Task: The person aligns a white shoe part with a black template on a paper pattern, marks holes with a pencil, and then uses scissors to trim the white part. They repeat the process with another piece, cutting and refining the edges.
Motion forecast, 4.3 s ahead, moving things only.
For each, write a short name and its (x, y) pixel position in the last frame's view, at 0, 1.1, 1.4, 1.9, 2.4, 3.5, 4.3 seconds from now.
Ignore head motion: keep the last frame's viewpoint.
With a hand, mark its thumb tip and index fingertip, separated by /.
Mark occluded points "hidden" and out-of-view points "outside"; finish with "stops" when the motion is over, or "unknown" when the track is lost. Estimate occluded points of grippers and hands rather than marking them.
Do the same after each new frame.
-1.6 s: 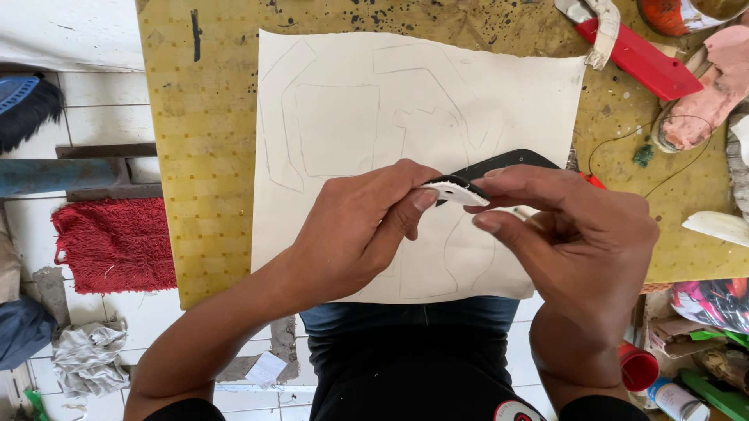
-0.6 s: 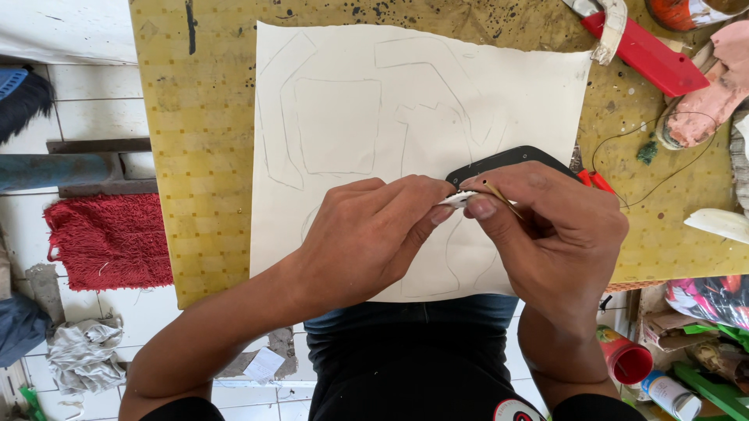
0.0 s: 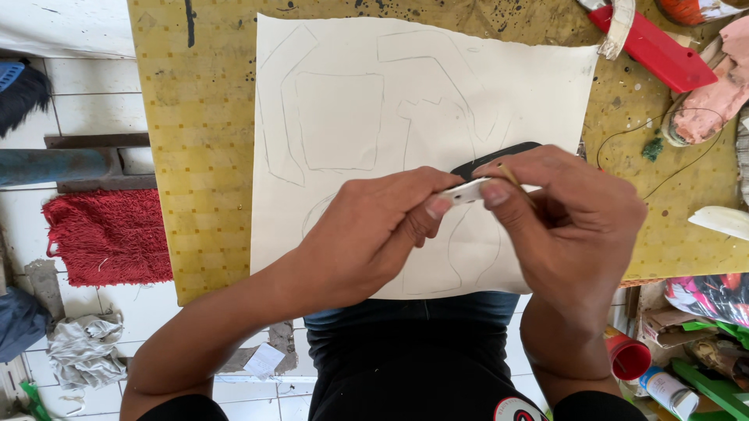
white eyelet shoe strip: (466, 192) (485, 169) (482, 167) (462, 175) (414, 215) (364, 230) (382, 222)
black curved template piece: (454, 186) (485, 157) (476, 158) (455, 167) (399, 212) hidden (375, 212)
thin golden marking pencil: (515, 182) (596, 137) (590, 140) (554, 144) (492, 174) (386, 217) (413, 235)
left hand: (442, 202)/(460, 199) (440, 189)/(450, 168) (430, 182)/(447, 157) (414, 205)/(410, 198) (367, 250)/(363, 253) (343, 237)/(353, 226) (362, 221)/(367, 223)
right hand: (481, 176)/(486, 171) (563, 131)/(564, 137) (557, 135)/(559, 138) (526, 136)/(523, 146) (465, 171)/(465, 185) (379, 216)/(382, 216) (404, 227)/(400, 225)

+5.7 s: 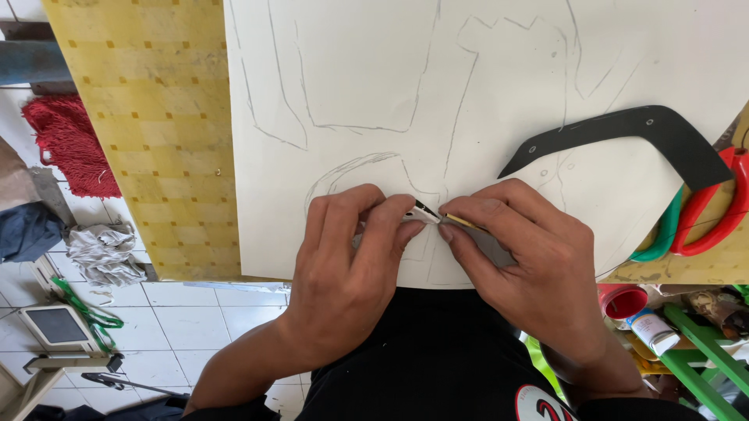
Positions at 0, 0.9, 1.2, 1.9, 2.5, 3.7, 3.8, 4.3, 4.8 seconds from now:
white eyelet shoe strip: (426, 215) (418, 251) (426, 248) (439, 259) (409, 284) (480, 255) (511, 248) (467, 308) (458, 315)
black curved template piece: (424, 208) (426, 247) (425, 239) (408, 234) (408, 234) (326, 242) (322, 238) (371, 277) (461, 299)
thin golden marking pencil: (463, 222) (467, 259) (489, 249) (503, 257) (515, 264) (565, 265) (599, 259) (539, 299) (514, 325)
left hand: (414, 211)/(404, 197) (415, 246)/(408, 242) (415, 246)/(412, 245) (431, 267)/(429, 256) (409, 296)/(406, 257) (392, 275)/(399, 262) (408, 278)/(401, 264) (400, 303)/(405, 293) (459, 336)/(454, 298)
right hand: (447, 216)/(446, 208) (440, 241)/(441, 240) (441, 245)/(446, 243) (469, 262)/(459, 254) (456, 253)/(451, 239) (496, 266)/(502, 261) (526, 257)/(531, 251) (488, 310)/(494, 303) (482, 313)/(502, 311)

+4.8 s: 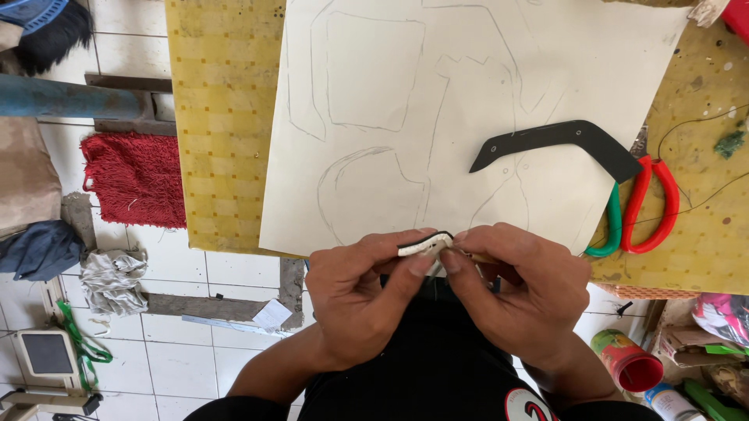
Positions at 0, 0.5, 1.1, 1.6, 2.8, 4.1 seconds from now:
white eyelet shoe strip: (428, 247) (443, 250) (448, 250) (455, 246) (433, 243) (412, 246)
black curved template piece: (431, 233) (436, 245) (444, 243) (451, 240) (432, 229) (413, 230)
thin golden marking pencil: (470, 254) (498, 245) (502, 242) (507, 234) (481, 240) (510, 236)
left hand: (429, 263)/(425, 232) (437, 258)/(433, 241) (433, 256)/(436, 240) (440, 258)/(436, 243) (420, 248)/(405, 233) (357, 233)/(318, 203)
right hand: (447, 247)/(461, 241) (456, 251)/(466, 244) (461, 247)/(471, 241) (470, 245)/(477, 236) (450, 245)/(451, 251) (472, 251)/(485, 259)

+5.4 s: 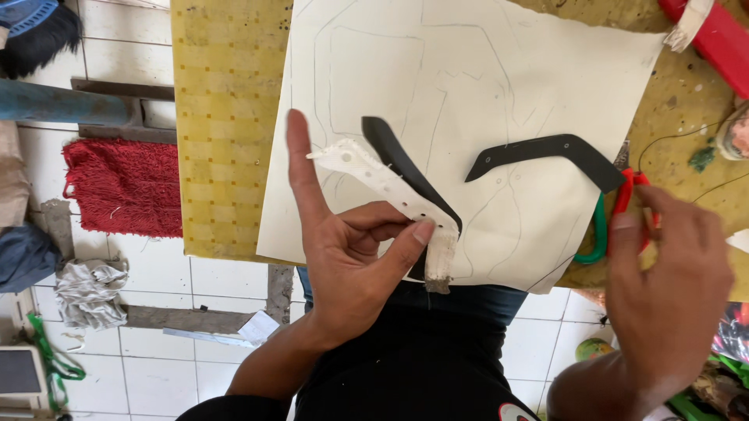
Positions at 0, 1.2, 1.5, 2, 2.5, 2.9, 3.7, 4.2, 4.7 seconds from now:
white eyelet shoe strip: (398, 193) (412, 186) (419, 190) stops
black curved template piece: (410, 175) (450, 177) (454, 177) (450, 172) stops
red and green handled scissors: (623, 191) (509, 311) stops
left hand: (431, 223)/(296, 130) (478, 256)/(471, 216) (486, 258)/(479, 221) (484, 255)/(474, 212) stops
right hand: (640, 218)/(645, 188) (539, 393)/(472, 281) (529, 394)/(475, 298) (518, 389)/(474, 294) (518, 384)/(493, 328) (523, 384)/(476, 308) (523, 382)/(484, 316) (521, 380)/(498, 329) (522, 379)/(499, 330)

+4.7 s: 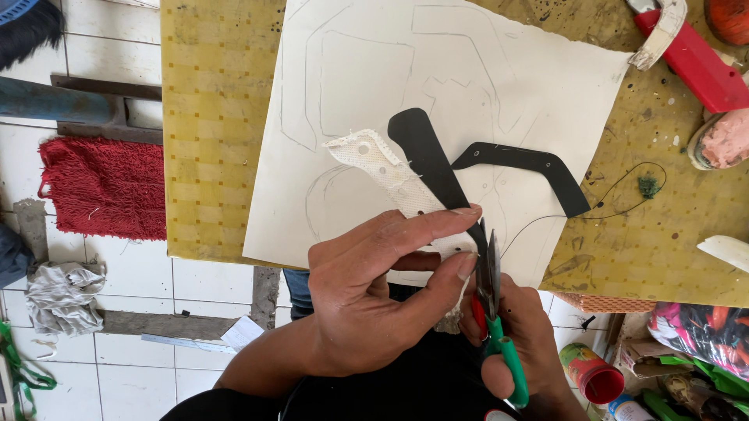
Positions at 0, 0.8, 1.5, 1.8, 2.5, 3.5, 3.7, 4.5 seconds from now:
red and green handled scissors: (493, 311) (491, 310) (489, 310) (488, 311) (487, 309) (484, 308) (485, 308) (694, 249)
left hand: (470, 251)/(462, 215) (467, 249)/(459, 211) (469, 251)/(462, 214) (471, 252)/(462, 213) (468, 250)/(463, 215) (462, 248)/(459, 216) (461, 247)/(459, 216) (446, 247)/(445, 201)
right hand: (504, 378)/(483, 331) (501, 372)/(483, 331) (503, 373)/(478, 330) (497, 378)/(464, 308) (498, 373)/(467, 312) (495, 374)/(450, 286) (495, 371)/(448, 288) (633, 271)/(683, 237)

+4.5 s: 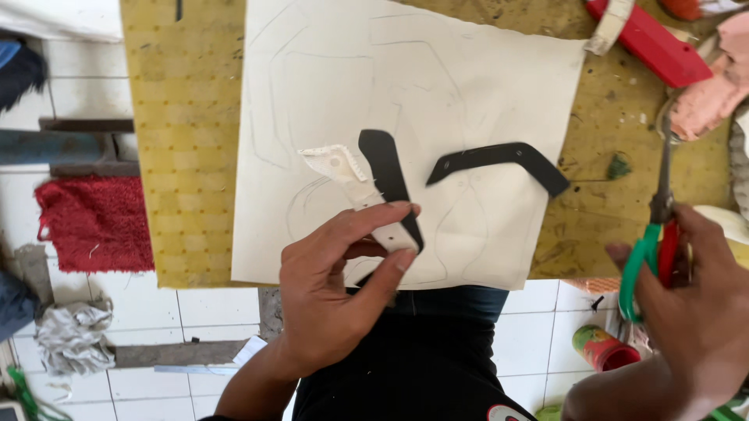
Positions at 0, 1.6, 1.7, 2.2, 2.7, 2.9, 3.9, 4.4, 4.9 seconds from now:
white eyelet shoe strip: (365, 196) (444, 253) (423, 321) (586, 362) hidden hidden hidden hidden hidden
black curved template piece: (393, 187) (479, 211) (479, 242) (557, 361) hidden hidden hidden hidden hidden
red and green handled scissors: (659, 225) outside stops
left hand: (410, 253)/(401, 210) (443, 252)/(445, 237) (451, 284)/(444, 264) outside/(462, 403) unknown
right hand: (613, 251)/(656, 211) outside (700, 345)/(718, 319) (631, 331)/(617, 297) unknown

